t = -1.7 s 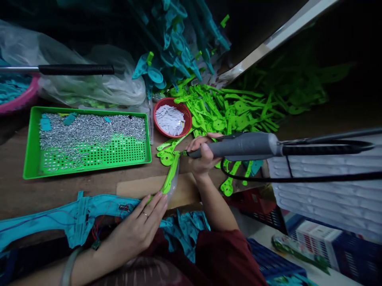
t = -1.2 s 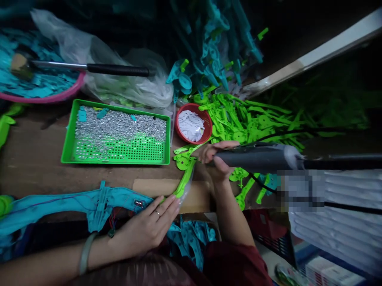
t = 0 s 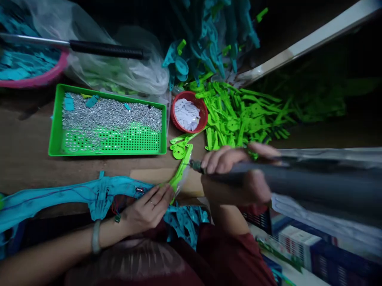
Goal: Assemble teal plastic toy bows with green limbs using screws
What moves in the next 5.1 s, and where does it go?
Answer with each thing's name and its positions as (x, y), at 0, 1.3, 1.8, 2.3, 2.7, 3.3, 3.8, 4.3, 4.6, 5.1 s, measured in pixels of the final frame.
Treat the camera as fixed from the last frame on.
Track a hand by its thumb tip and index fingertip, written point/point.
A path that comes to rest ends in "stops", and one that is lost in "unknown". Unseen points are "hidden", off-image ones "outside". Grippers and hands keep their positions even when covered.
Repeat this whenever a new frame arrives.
grey electric screwdriver: (292, 184) (161, 102) (248, 208) (243, 241) (239, 273) hidden hidden hidden hidden hidden
teal wired bow half with green limbs: (100, 195) (106, 196) (104, 192) (104, 193) (104, 192) (103, 206) (107, 201) (104, 200) (105, 202) (99, 211)
left hand: (164, 208)/(174, 195) (168, 209)/(173, 196) (162, 205)/(170, 193) (163, 205)/(171, 194) (165, 206)/(172, 195) (130, 192)/(147, 195) (113, 198)/(131, 193) (115, 192)/(129, 189) (115, 191)/(127, 187) (122, 183)/(136, 180)
right hand: (231, 163)/(219, 153) (150, 115)/(156, 107) (224, 199)/(226, 171) unknown

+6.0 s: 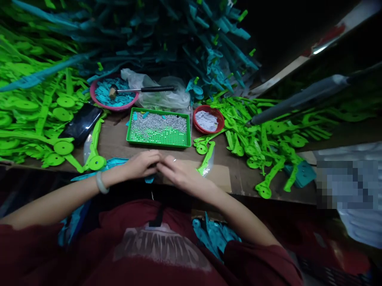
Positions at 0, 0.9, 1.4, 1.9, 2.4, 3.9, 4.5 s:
teal wired bow half with green limbs: (150, 172) (157, 164) (152, 162) stops
left hand: (159, 166)/(160, 167) (154, 169)/(158, 169) (156, 168)/(157, 168) (154, 167)/(156, 168) (159, 176)/(158, 173) stops
right hand: (162, 173)/(159, 171) (170, 164)/(162, 161) (169, 155)/(165, 157) (169, 160)/(161, 157) (169, 160)/(161, 159) (163, 161)/(160, 162) (170, 164)/(170, 162)

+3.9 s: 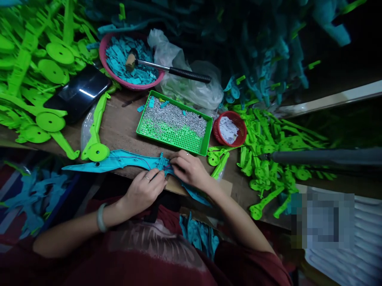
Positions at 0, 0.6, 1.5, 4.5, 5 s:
right hand: (174, 165)/(169, 165) (179, 169)/(179, 168) (172, 174)/(167, 169) unknown

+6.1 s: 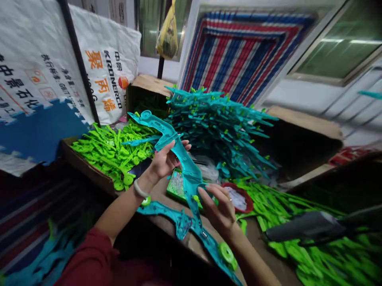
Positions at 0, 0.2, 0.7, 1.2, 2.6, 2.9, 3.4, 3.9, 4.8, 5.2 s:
teal wired bow half with green limbs: (183, 224) (183, 224) (183, 224) (183, 224) (182, 222) (183, 222) (187, 224) (191, 236) (183, 230) (184, 232)
teal bow cover half: (173, 147) (171, 157) (171, 153) (187, 191) (195, 205) (207, 205) (202, 218) (187, 222) (185, 223) (185, 225)
left hand: (175, 140)/(184, 141) (181, 160)/(186, 163) (168, 155)/(175, 146) (182, 187)/(188, 182) (183, 251)/(187, 241) (198, 245)/(198, 231) (196, 243)/(197, 240) (193, 244)/(196, 242) (167, 256)/(176, 250) (177, 238)/(187, 226)
right hand: (206, 200)/(202, 195) (224, 196)/(224, 186) (216, 221)/(208, 204) (193, 200)/(191, 188) (201, 211)/(199, 200) (211, 212)/(210, 200) (206, 223)/(204, 211) (193, 226)/(190, 215) (193, 232)/(193, 221) (194, 232)/(194, 223)

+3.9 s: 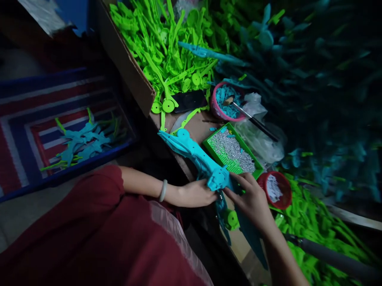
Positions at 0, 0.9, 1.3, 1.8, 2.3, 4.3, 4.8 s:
teal wired bow half with green limbs: (212, 187) (205, 178) (205, 180) (208, 180) (208, 180) (241, 193) (216, 178)
teal bow cover half: (218, 177) (211, 175) (212, 177) (213, 176) (211, 175) (250, 196) (224, 180)
left hand: (211, 193)/(212, 193) (184, 189)/(196, 191) (198, 181)/(214, 179) (199, 181)/(214, 179) (201, 183)/(211, 186) unknown
right hand: (224, 185)/(225, 174) (216, 186)/(220, 178) (217, 187)/(220, 180) (216, 185)/(222, 180) (249, 216)/(252, 215) (248, 251)/(241, 238) (245, 248)/(238, 233)

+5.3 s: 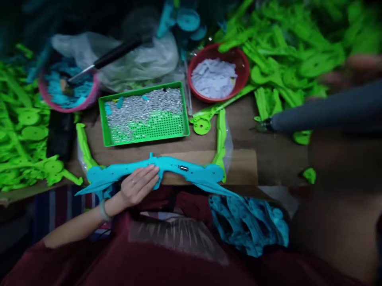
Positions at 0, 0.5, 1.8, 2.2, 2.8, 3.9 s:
grey electric screwdriver: (334, 111) outside (241, 182) (200, 211) (234, 73) hidden
teal wired bow half with green limbs: (152, 175) (162, 171) (164, 170) (160, 170) (164, 170) (153, 174)
teal bow cover half: (152, 169) (161, 166) (163, 165) (159, 165) (164, 165) (153, 169)
left hand: (150, 183)/(160, 177) (167, 181)/(167, 172) (160, 187)/(167, 178) (154, 188)/(165, 184) (165, 186)/(165, 177) (152, 190)/(154, 181)
right hand: (276, 132)/(274, 89) (175, 95)/(195, 13) (131, 175)/(133, 170) (122, 184)/(120, 178) (128, 116)/(142, 111) unknown

